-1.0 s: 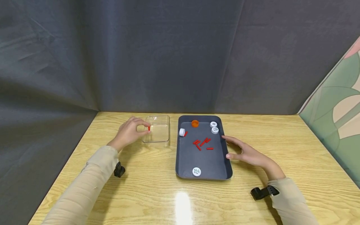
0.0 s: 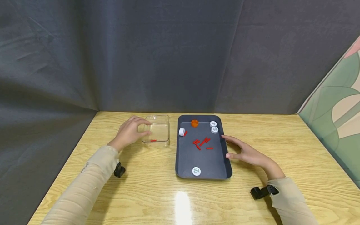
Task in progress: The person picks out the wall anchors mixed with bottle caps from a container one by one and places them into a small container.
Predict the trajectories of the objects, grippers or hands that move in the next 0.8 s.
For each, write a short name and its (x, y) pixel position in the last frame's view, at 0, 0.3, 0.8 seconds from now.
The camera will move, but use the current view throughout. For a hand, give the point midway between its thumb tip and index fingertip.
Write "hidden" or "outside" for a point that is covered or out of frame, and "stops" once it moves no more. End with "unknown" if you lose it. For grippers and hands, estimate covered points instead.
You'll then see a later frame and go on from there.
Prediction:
left hand: (155, 129) (159, 128) (171, 129)

